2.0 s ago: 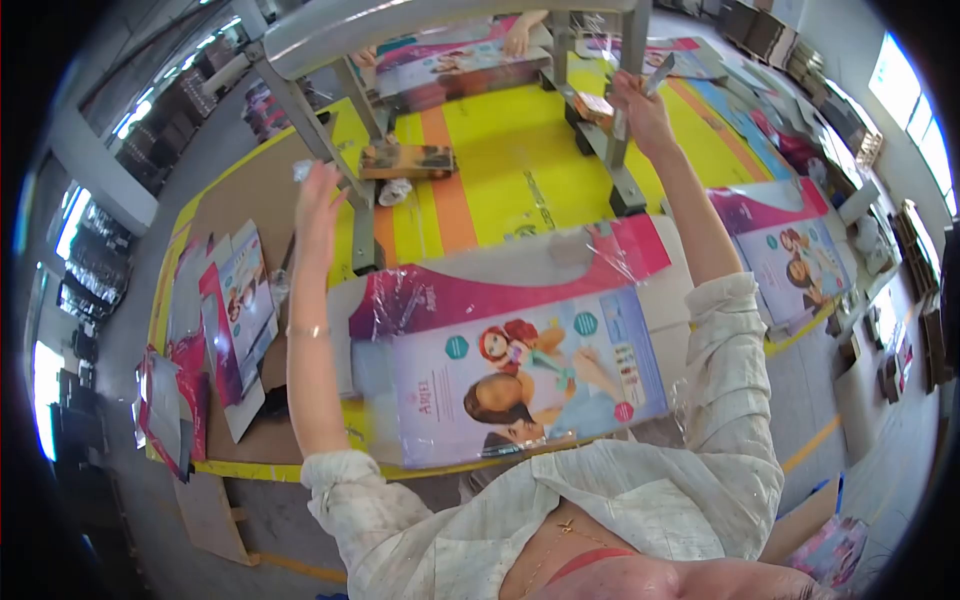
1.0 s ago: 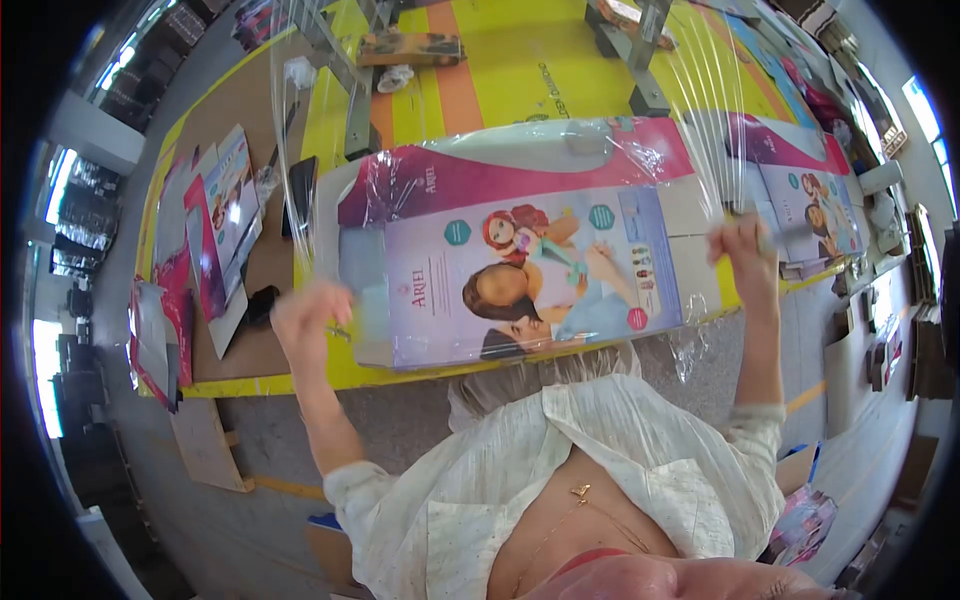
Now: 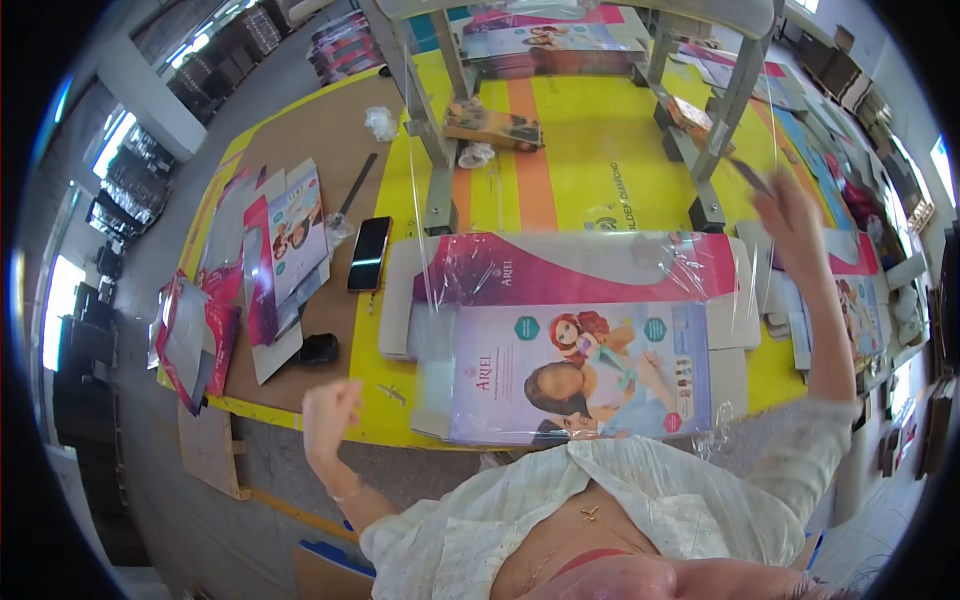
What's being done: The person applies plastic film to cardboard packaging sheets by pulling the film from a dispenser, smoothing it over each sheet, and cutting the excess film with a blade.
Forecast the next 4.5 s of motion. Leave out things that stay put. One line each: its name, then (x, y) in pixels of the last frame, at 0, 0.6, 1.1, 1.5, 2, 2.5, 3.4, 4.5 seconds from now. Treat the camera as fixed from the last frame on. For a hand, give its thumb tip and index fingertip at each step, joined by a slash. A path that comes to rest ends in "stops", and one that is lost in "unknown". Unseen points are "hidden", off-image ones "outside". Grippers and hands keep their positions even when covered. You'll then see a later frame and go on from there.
small metal blade: (750, 177) (416, 77) (407, 82) (542, 48) (781, 99) (669, 157) (800, 331) (809, 351)
clear plastic film sheet: (578, 247) (587, 238) (588, 248) (574, 265) (598, 267) (571, 291) (590, 202) (590, 202)
left hand: (356, 388)/(359, 394) (421, 128)/(432, 130) (405, 127)/(415, 131) (404, 132)/(413, 134) (406, 134)/(414, 133) (442, 173)/(449, 177) (594, 243)/(608, 219) (815, 283)/(806, 295)
right hand: (755, 192)/(762, 194) (431, 76)/(445, 65) (426, 77)/(434, 67) (572, 61)/(578, 56) (785, 112)/(786, 118) (677, 161)/(678, 167) (812, 341)/(817, 337) (817, 345)/(822, 342)

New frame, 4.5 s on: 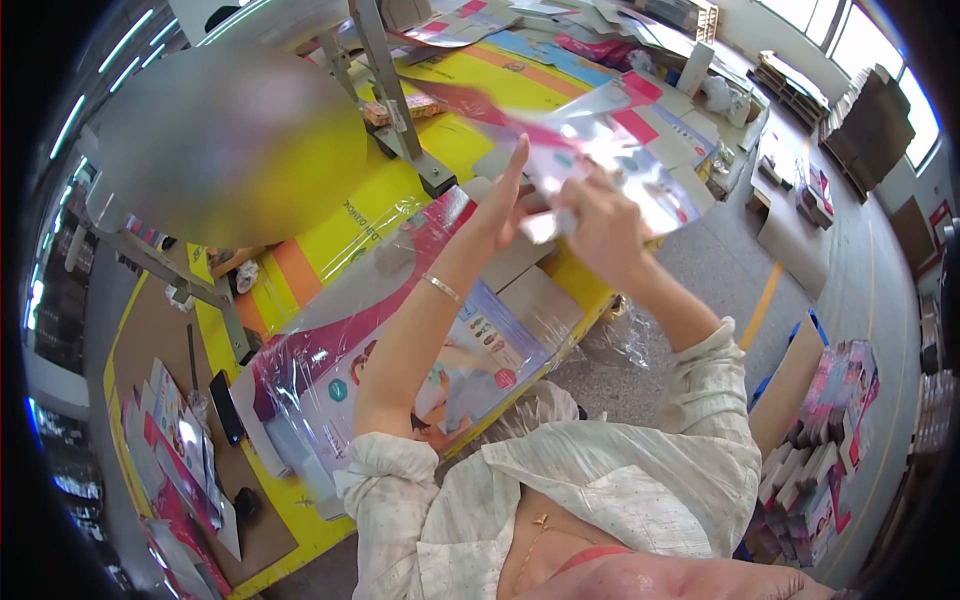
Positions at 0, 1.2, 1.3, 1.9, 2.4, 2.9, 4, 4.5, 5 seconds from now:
small metal blade: (564, 220) (616, 225) (610, 229) (605, 249) (600, 258) (556, 222) (596, 255) (589, 271) (594, 228)
Ariel printed cardboard sheet: (578, 150) (345, 378) (348, 378) (358, 370) (371, 370) (369, 357) (382, 356) (384, 355) (400, 344)
left hand: (528, 157)/(544, 173) (288, 447)/(261, 406) (290, 447)/(265, 406) (291, 441)/(269, 403) (288, 438)/(277, 413) (256, 453)/(264, 453) (246, 439)/(244, 423) (245, 438)/(246, 424) (267, 473)/(274, 481)
right hand: (569, 208)/(570, 201) (572, 244)/(596, 252) (568, 251)/(593, 258) (562, 268)/(588, 273) (560, 279)/(585, 284) (544, 232)/(567, 234) (564, 265)/(585, 272) (562, 265)/(583, 273) (564, 226)/(581, 234)

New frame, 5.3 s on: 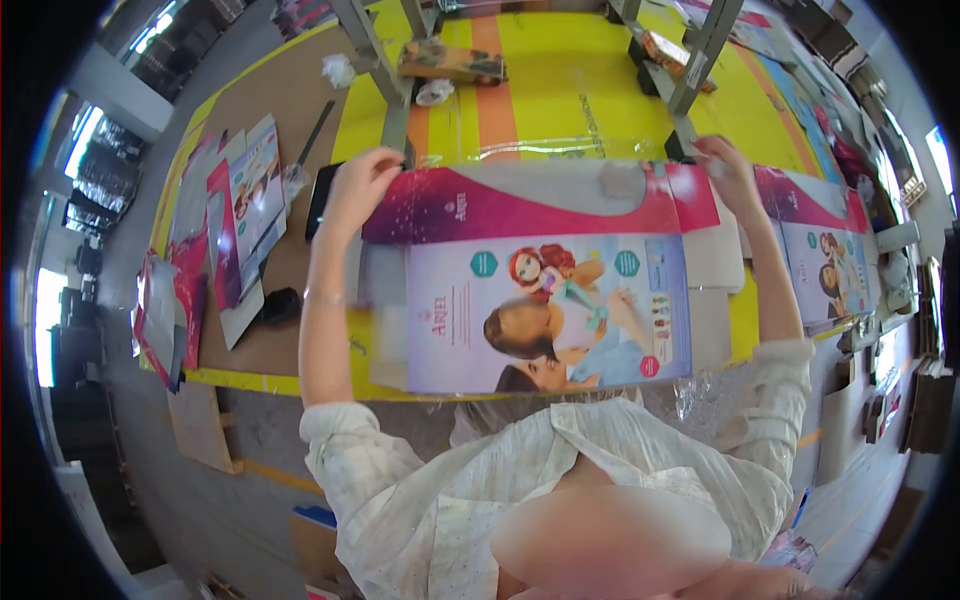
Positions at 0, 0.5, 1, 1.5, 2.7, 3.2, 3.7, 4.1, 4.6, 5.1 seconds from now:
small metal blade: (705, 160) (633, 132) (693, 280) (731, 398) (788, 89) (777, 38) (804, 405) (754, 388) (666, 33) outside
clear plastic film sheet: (540, 153) (534, 159) (539, 223) (539, 205) (539, 205) (539, 205) hidden hidden hidden hidden
clear plastic film sheet: hidden hidden hidden hidden (566, 26) outside (571, 273) (556, 267) (538, 194) (542, 177)
left hand: (392, 177)/(394, 168) (433, 136)/(441, 130) (410, 245)/(421, 234) (421, 396)/(419, 386) (363, 98)/(344, 82) outside (416, 434)/(423, 442) (417, 394)/(416, 405) (297, 151)/(306, 144) (350, 41)/(358, 45)
right hand: (703, 162)/(702, 153) (653, 133)/(648, 130) (700, 252)/(704, 251) (709, 381)/(717, 397) (744, 74)/(740, 55) (728, 30)/(748, 45) (757, 386)/(781, 395) (720, 375)/(728, 388) (685, 59)/(691, 67) outside

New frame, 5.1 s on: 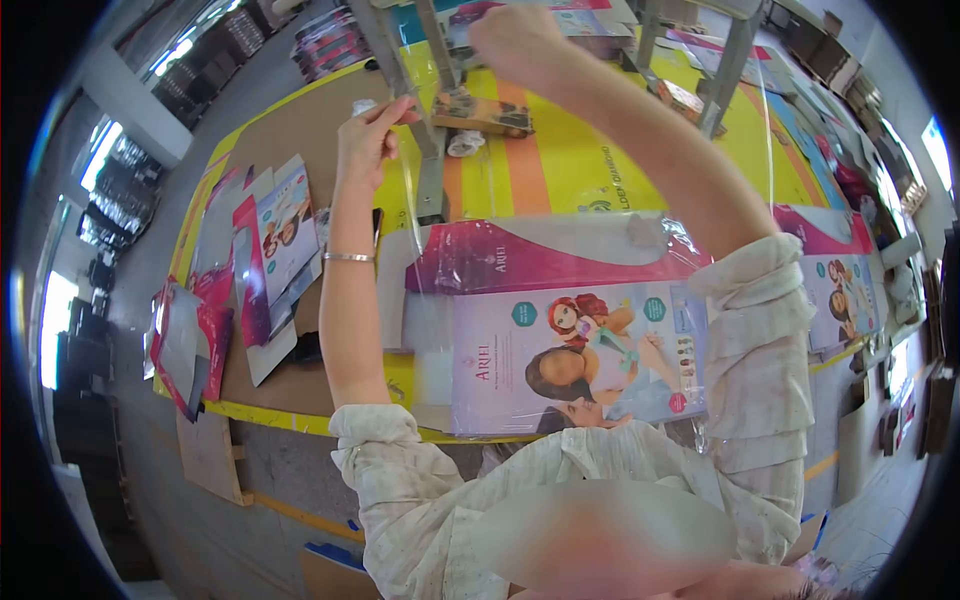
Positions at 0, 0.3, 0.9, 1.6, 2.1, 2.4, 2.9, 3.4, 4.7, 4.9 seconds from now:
small metal blade: (463, 52) (722, 62) (676, 123) (793, 313) (844, 291) (776, 363) (827, 348) (805, 331) (754, 195) (677, 150)
Ariel printed cardboard sheet: (830, 277) (830, 277) (830, 277) (842, 277) (863, 269) (801, 313) (625, 321) (590, 324) (594, 310) (594, 310)
clear plastic film sheet: (578, 240) (585, 234) (575, 272) (623, 306) (623, 306) (623, 306) hidden hidden (608, 180) (589, 180)
left hand: (403, 102)/(408, 106) (402, 106)/(407, 108) (431, 147)/(433, 155) (503, 205)/(493, 170) (778, 284)/(769, 277) (749, 279)/(748, 273) (469, 292)/(466, 237) (467, 320)/(463, 280) (448, 196)/(449, 188) (476, 170)/(479, 164)
right hand: (541, 59)/(561, 57) (738, 67)/(747, 58) (680, 130)/(682, 142) (788, 323)/(807, 316) (847, 298)/(852, 291) (775, 359)/(780, 346) (790, 344)/(795, 361) (772, 333)/(788, 351) (750, 205)/(749, 193) (696, 164)/(692, 157)

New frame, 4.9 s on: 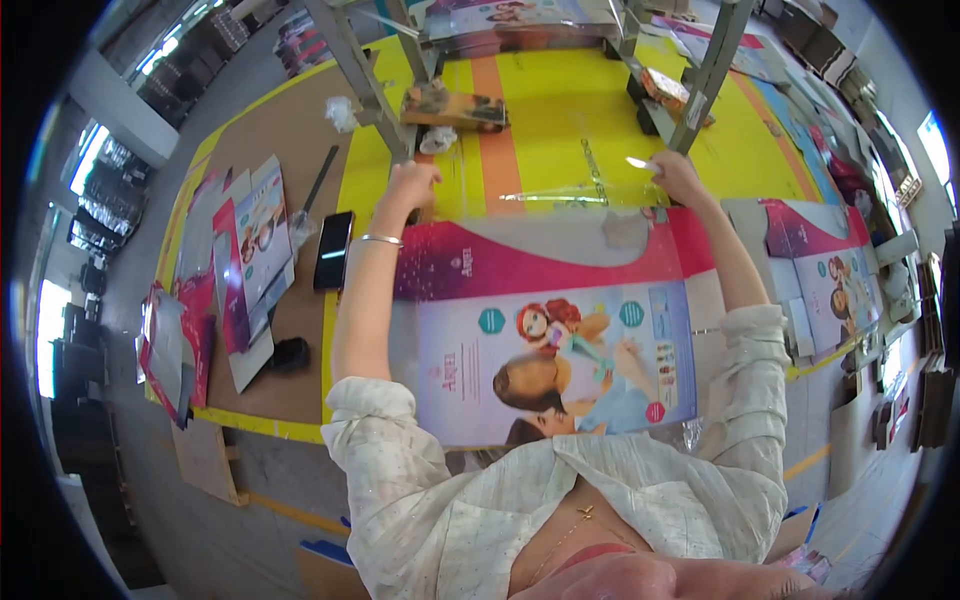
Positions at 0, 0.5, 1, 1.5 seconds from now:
small metal blade: (639, 163) (659, 152) (705, 302) (724, 305)
clear plastic film sheet: (547, 198) (544, 192) (561, 268) (554, 268)
left hand: (435, 194)/(437, 188) (424, 172)/(423, 174) (424, 288)/(426, 277) (419, 336)/(402, 297)
right hand: (658, 178)/(656, 171) (671, 163)/(669, 160) (706, 289)/(707, 285) (723, 314)/(729, 302)

